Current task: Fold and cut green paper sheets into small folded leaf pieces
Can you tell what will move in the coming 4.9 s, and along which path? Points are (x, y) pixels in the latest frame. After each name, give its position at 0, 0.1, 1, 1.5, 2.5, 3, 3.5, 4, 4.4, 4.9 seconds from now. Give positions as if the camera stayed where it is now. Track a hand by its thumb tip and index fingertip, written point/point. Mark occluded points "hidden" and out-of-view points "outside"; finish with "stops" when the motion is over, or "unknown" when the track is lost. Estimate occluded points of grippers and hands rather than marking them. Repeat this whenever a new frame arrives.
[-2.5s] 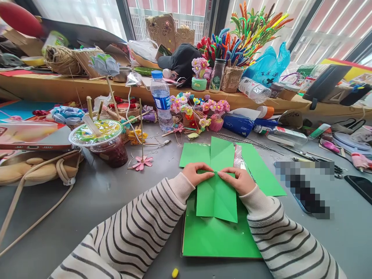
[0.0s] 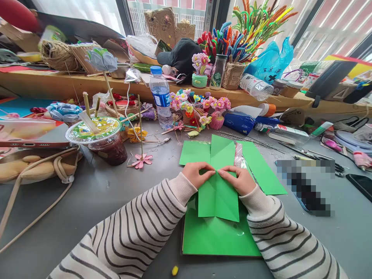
small green paper half: (207, 195) (207, 195) (207, 195) (206, 193) (206, 193) (206, 192) (206, 191) (206, 186) (207, 187) (209, 185)
small green paper half: (227, 198) (227, 196) (229, 197) (227, 195) (228, 196) (228, 195) (227, 193) (226, 187) stops

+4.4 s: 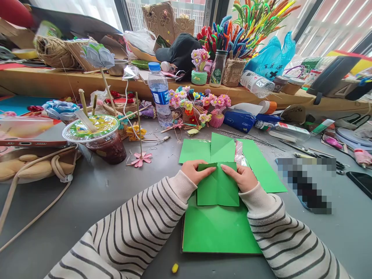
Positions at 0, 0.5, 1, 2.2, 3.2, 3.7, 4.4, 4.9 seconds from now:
small green paper half: (207, 185) (209, 183) (208, 183) (208, 183) (208, 180) (208, 177) (209, 173) (208, 173)
small green paper half: (228, 185) (228, 184) (228, 183) (228, 184) (228, 182) (228, 179) stops

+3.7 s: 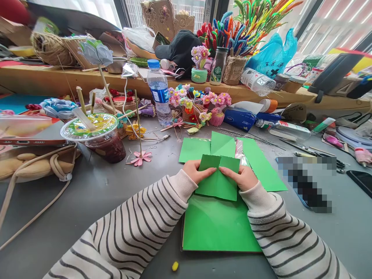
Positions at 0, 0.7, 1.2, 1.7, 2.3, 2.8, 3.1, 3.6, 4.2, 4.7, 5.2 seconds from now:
small green paper half: (208, 176) (209, 172) (208, 172) (208, 172) (209, 169) (209, 169) (209, 168) (208, 165) (209, 165) (210, 162) (209, 160)
small green paper half: (228, 178) (228, 176) (228, 175) (228, 175) (229, 173) (228, 173) (228, 173) (228, 169) stops

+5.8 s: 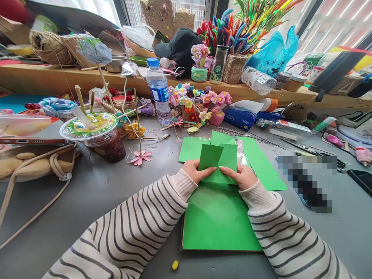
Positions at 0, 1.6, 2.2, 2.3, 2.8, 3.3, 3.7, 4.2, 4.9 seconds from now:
small green paper half: (228, 163) hidden (229, 159) (229, 159) (229, 157) stops

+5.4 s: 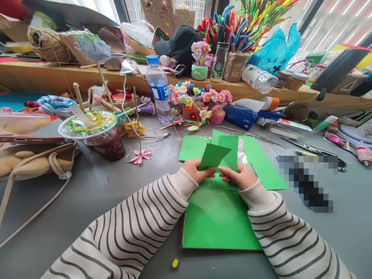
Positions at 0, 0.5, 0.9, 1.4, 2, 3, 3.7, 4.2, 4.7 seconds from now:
small green paper half: (213, 157) (209, 152) (213, 154) (210, 151) (212, 150) (214, 150) (217, 150) (200, 147) (205, 173)
small green paper half: (230, 153) (229, 153) (231, 154) (229, 153) (230, 152) (232, 154) (233, 155) (236, 151) (240, 148)
left hand: (218, 169)/(215, 170) (219, 169)/(215, 174) (219, 170)/(216, 172) (219, 171)/(215, 173) (218, 169)/(215, 171) (218, 169)/(215, 170) (220, 170)/(217, 169) (212, 162)/(214, 166) (199, 177)/(191, 182)
right hand: (220, 168)/(220, 171) (221, 167)/(222, 170) (220, 168)/(222, 176) (220, 167)/(222, 173) (221, 167)/(222, 173) (220, 169)/(221, 176) (220, 169)/(222, 176) (225, 165)/(225, 176) (236, 161)/(238, 171)

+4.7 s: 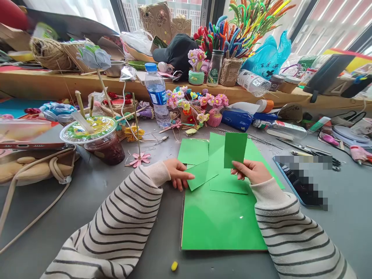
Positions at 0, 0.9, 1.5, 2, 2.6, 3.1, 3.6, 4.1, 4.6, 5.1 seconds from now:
small green paper half: (202, 174) (196, 183) (171, 139) (169, 143) stops
small green paper half: (235, 150) (211, 183) (175, 152) (172, 161) stops
green paper square: (194, 151) (194, 151) (194, 151) (194, 151) (194, 151) (216, 155) (221, 159) (210, 163) (211, 165) (211, 170)
left hand: (197, 179)/(189, 184) (198, 174)/(193, 174) (169, 143)/(164, 152) (192, 164)/(191, 149) (188, 153)/(190, 151) (216, 181)/(221, 174) (205, 158)/(201, 160) (208, 161)/(209, 162) (207, 159)/(209, 163) (206, 160)/(205, 167)
right hand: (233, 163)/(235, 172) (220, 185)/(232, 186) (231, 162)/(234, 177) (230, 162)/(233, 177) (229, 162)/(232, 176) (217, 170)/(213, 169) (228, 166)/(221, 157) (224, 171)/(212, 154) (225, 172)/(213, 154) (214, 189)/(216, 152)

